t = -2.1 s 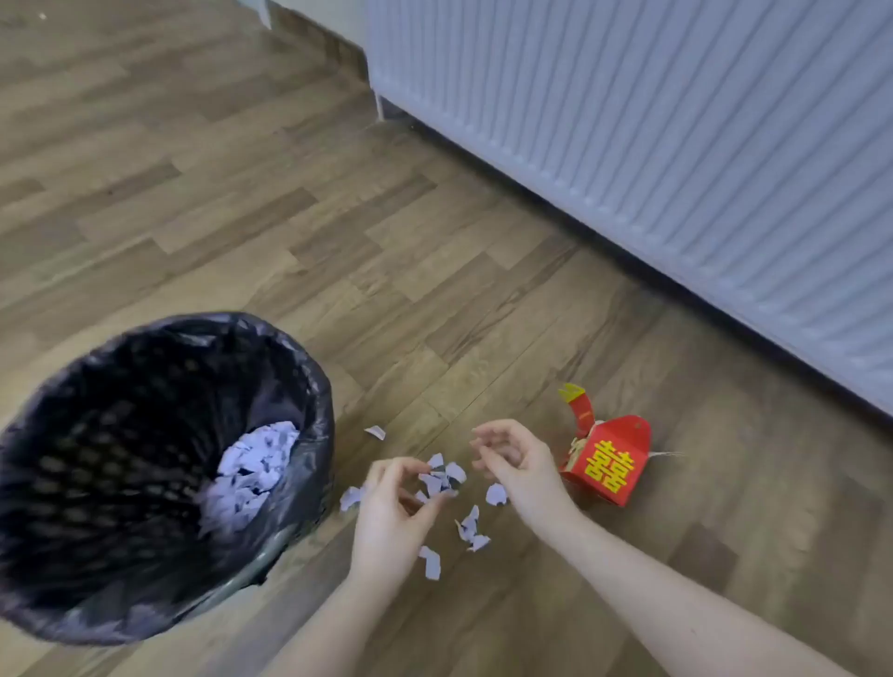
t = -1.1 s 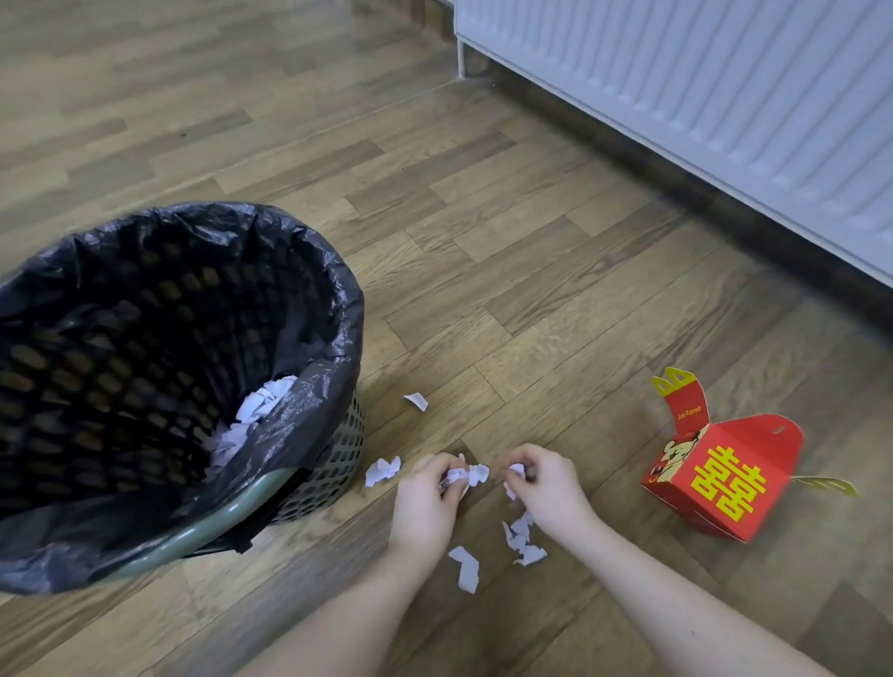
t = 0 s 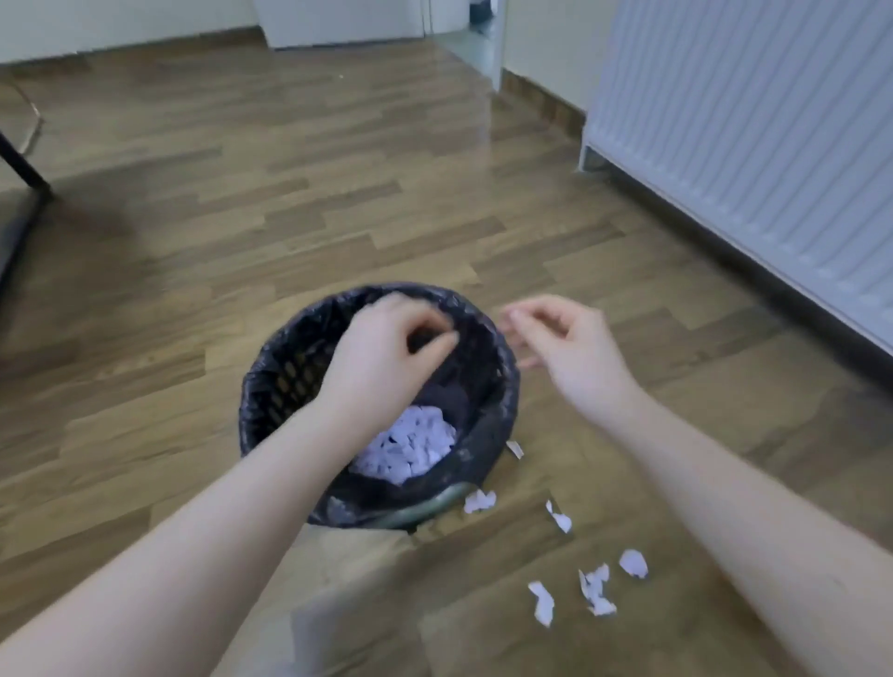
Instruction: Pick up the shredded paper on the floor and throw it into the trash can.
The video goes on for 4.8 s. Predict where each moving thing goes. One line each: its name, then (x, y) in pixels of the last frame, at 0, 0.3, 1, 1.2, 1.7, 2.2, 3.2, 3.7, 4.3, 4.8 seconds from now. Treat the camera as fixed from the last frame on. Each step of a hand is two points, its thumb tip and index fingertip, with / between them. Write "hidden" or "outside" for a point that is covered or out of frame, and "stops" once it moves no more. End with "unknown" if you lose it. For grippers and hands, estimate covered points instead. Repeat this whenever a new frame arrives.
cluster of white paper scraps: (597, 589) (597, 589) (598, 579) (597, 578) (602, 563) (593, 547) (434, 369) hidden hidden hidden
left hand: (454, 333)/(454, 332) (577, 608)/(587, 573) (545, 599)/(538, 579) (546, 594)/(540, 589) (500, 502)/(498, 488) (483, 553)/(483, 521) (377, 331)/(383, 336) (512, 308)/(510, 304) (521, 464)/(533, 432) (512, 473)/(514, 452)
right hand: (513, 314)/(500, 314) (628, 527)/(635, 513) (588, 593)/(604, 565) (602, 579)/(600, 569) (604, 563)/(604, 562) (591, 544)/(591, 543) (429, 375)/(422, 356) (530, 348)/(529, 337) (558, 521)/(566, 505) (555, 513)/(564, 498)

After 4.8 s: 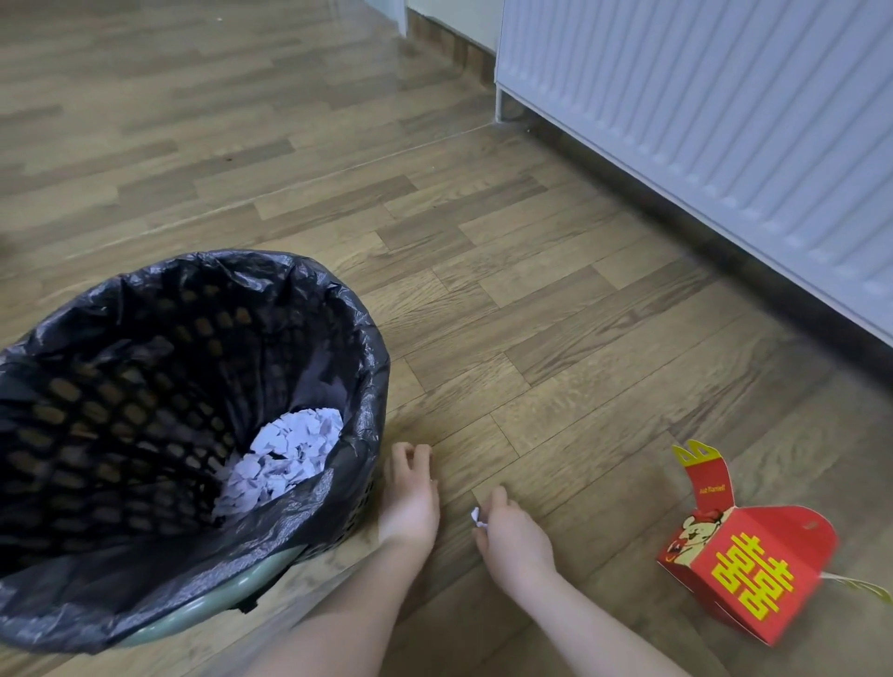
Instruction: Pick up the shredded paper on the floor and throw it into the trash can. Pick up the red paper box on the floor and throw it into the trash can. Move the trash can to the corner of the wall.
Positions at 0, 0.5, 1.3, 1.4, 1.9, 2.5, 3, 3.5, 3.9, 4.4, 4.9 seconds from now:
trash can with black liner: (188, 447) (188, 447) (188, 447) (188, 447) (188, 447) (188, 447) (188, 447) (188, 447) (226, 438) (16, 17) hidden
red paper box: (748, 569) (748, 569) (748, 569) (748, 569) (748, 569) (770, 573) (585, 216) (123, 407) outside stops
twisted white paper scrap: (479, 518) (525, 510) (263, 325) (269, 420) hidden hidden hidden hidden hidden hidden hidden
left hand: (427, 478)/(429, 452) (440, 492)/(445, 484) (143, 323)/(144, 291) (155, 371)/(157, 333) (633, 479)/(626, 439) (757, 575)/(739, 545) (536, 236)/(513, 171) (120, 418)/(111, 398) outside unknown
right hand: (479, 520)/(489, 499) (524, 507)/(528, 516) (249, 332)/(226, 327) (247, 375)/(235, 351) (785, 480)/(768, 469) (818, 570)/(778, 569) (658, 222)/(602, 217) (193, 362)/(201, 378) (309, 315)/(336, 276) unknown

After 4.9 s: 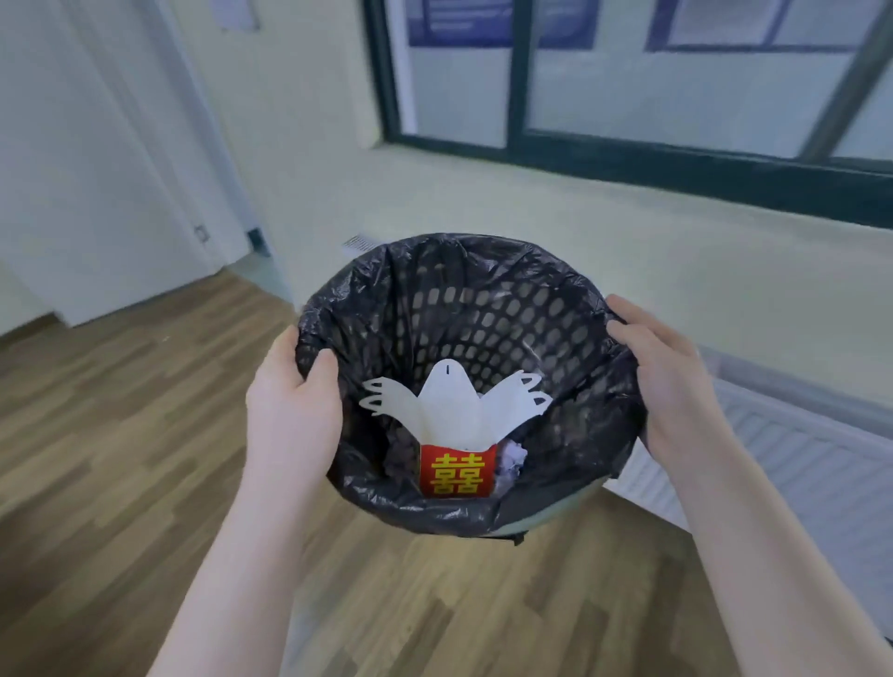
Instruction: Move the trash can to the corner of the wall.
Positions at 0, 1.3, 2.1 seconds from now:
trash can with black liner: (466, 384) outside outside
left hand: (319, 339)/(307, 306) outside outside/(886, 627)
right hand: (608, 326)/(600, 296) outside outside

